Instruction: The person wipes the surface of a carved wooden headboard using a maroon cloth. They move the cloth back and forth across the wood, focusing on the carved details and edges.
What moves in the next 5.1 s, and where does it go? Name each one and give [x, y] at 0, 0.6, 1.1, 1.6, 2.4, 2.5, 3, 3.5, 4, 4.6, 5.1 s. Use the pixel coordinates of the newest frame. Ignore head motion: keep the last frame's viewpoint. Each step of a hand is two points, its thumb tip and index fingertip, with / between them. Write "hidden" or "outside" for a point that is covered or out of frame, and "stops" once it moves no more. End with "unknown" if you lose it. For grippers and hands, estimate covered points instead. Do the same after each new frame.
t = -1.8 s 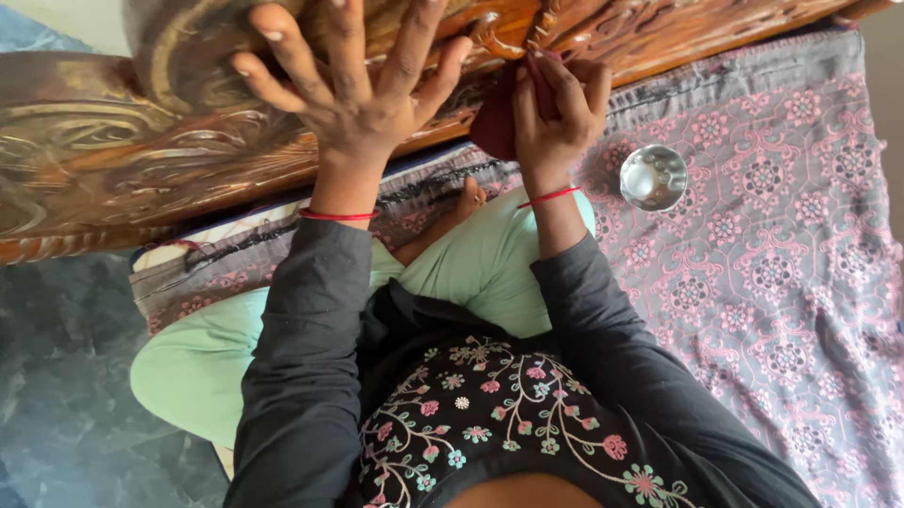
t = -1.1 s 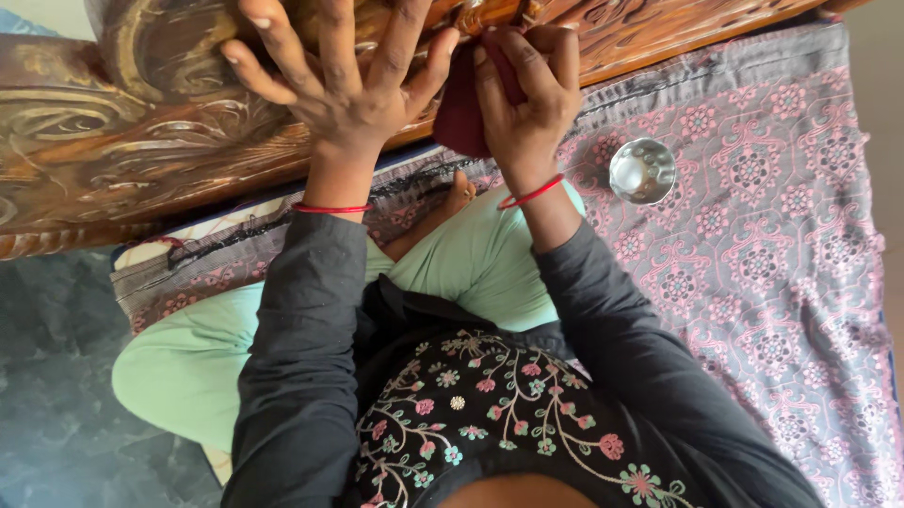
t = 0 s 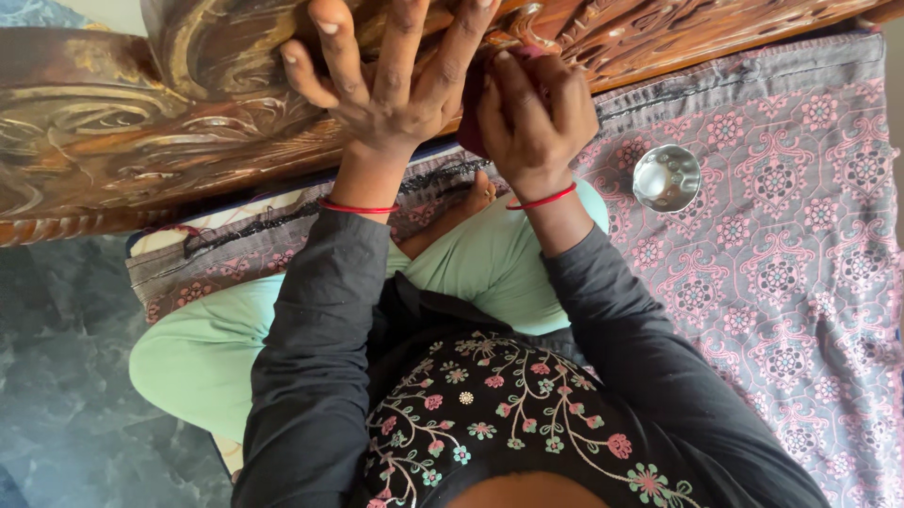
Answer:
maroon cloth: [494, 102] [498, 115] [504, 89] [487, 107] [493, 122] [486, 110] [527, 87] [481, 100] [508, 89] [573, 77] [552, 64]
left hand: [463, 33]/outside [468, 34]/outside [475, 45]/[480, 7] [473, 50]/[479, 6] [455, 45]/[475, 6] [456, 45]/[473, 3] [446, 48]/[466, 15] [443, 53]/[467, 23] [447, 50]/[471, 25] [446, 45]/[462, 21] [447, 43]/[462, 6]
right hand: [495, 81]/[506, 59] [525, 57]/[578, 52] [478, 92]/[503, 102] [487, 81]/[503, 69] [513, 77]/[532, 64] [501, 91]/[528, 86] [554, 73]/[568, 45] [457, 129]/[452, 114] [510, 64]/[526, 51] [553, 62]/[628, 34] [519, 97]/[503, 67]

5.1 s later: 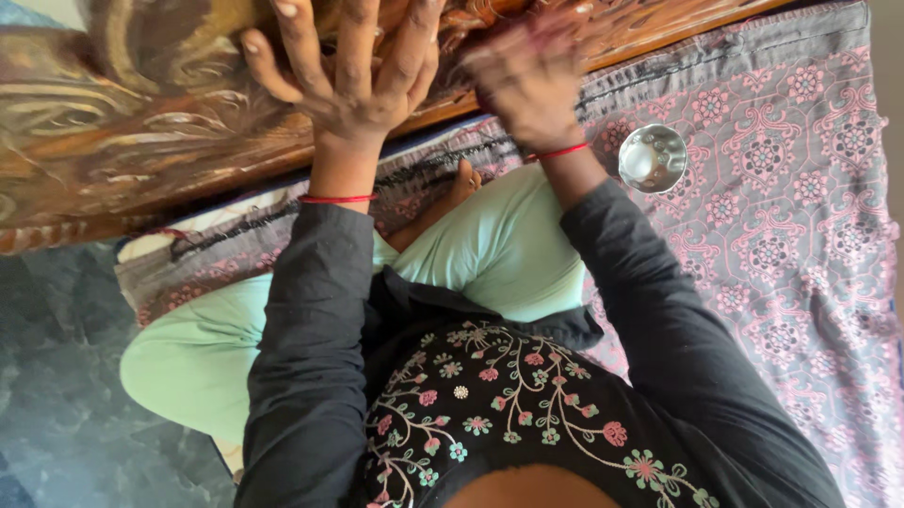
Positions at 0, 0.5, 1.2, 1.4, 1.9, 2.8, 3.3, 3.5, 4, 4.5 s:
maroon cloth: [530, 51] [525, 27] [548, 30] [542, 39] outside outside outside [555, 99] [339, 234] [224, 191]
left hand: [416, 32]/outside [406, 13]/outside outside outside outside [442, 130]/outside [264, 199]/[117, 132] [241, 227]/[117, 183] [255, 221]/[180, 189] outside
right hand: [499, 85]/[479, 55] outside outside [540, 10]/outside outside [386, 10]/outside outside [397, 65]/[401, 18] [279, 101]/[256, 84] [93, 215]/[84, 193]

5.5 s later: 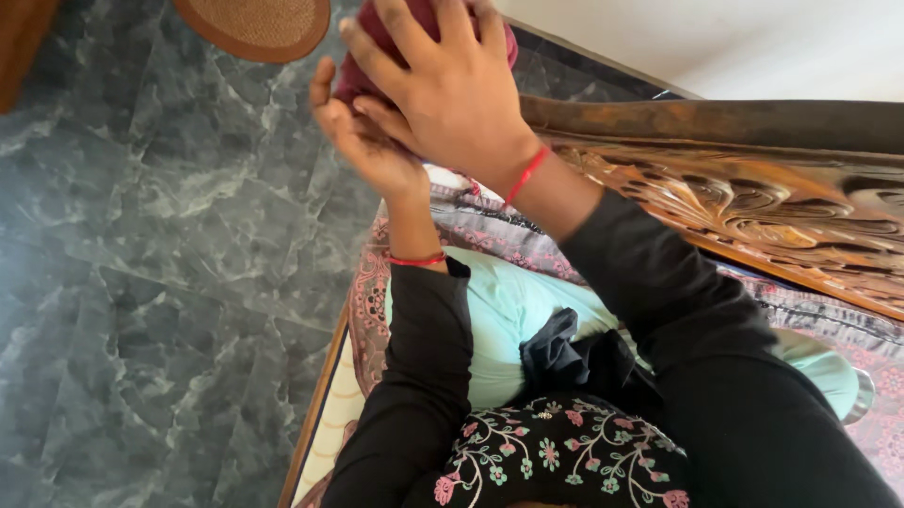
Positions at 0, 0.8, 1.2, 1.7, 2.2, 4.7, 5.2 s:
maroon cloth: [417, 49] [444, 110] [435, 183] [433, 166] [453, 200] [514, 111] [534, 103]
left hand: [330, 115]/[330, 71] [266, 192]/[288, 114] [332, 173]/[366, 111] [361, 172]/[378, 102] [405, 187]/[377, 95] [454, 34]/[437, 27] unknown
right hand: [370, 96]/[357, 21] [401, 169]/[375, 127] [434, 204]/[426, 182] [422, 196]/[400, 155] [458, 212]/[443, 179] [442, 128]/[483, 54] [486, 99]/[490, 52]

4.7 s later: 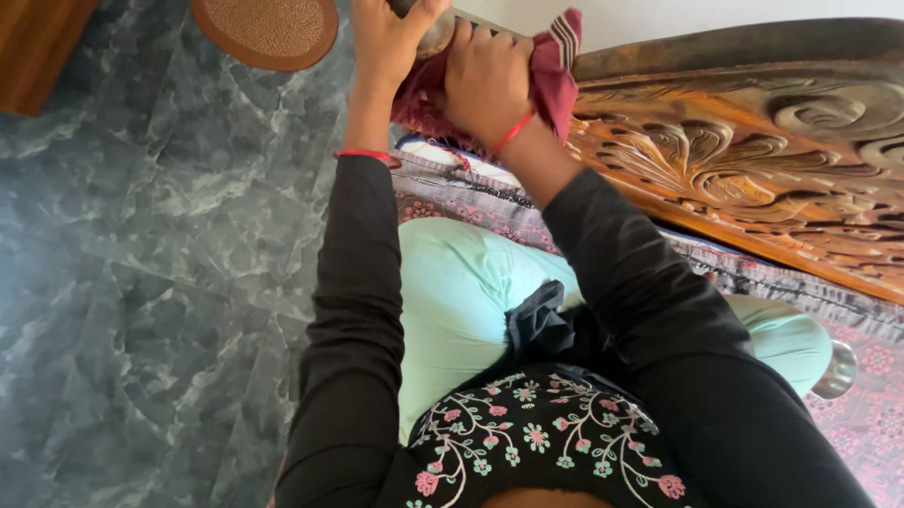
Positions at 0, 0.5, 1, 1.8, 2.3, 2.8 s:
maroon cloth: [501, 85] [521, 75] [794, 117] [505, 81] [781, 138] [583, 116]
right hand: [429, 100]/[471, 25] [473, 70]/[478, 21] [794, 93]/outside [420, 106]/[453, 36] [787, 70]/[831, 67] [485, 102]/[530, 66]

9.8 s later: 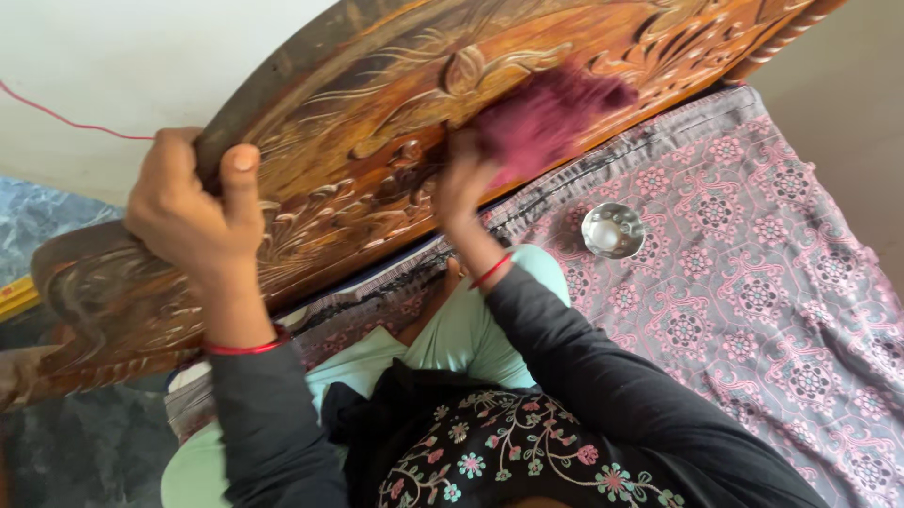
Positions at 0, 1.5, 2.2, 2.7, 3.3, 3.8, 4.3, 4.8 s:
maroon cloth: [544, 120] [584, 116] [450, 154] [300, 271] [334, 207] [281, 270] [334, 254] [292, 264]
left hand: [245, 154]/[212, 158] [256, 140]/[203, 102] [245, 289]/[187, 285] [183, 324]/[118, 353] [164, 329]/[131, 354] [177, 325]/[134, 350] [163, 329]/[128, 356] [162, 332]/[135, 352]
right hand: [471, 153]/[496, 143] [528, 136]/[547, 120] [392, 191]/[402, 180] [308, 295]/[255, 304] [327, 245]/[314, 236] [284, 286]/[254, 289] [337, 269]/[318, 269] [290, 282]/[273, 278]

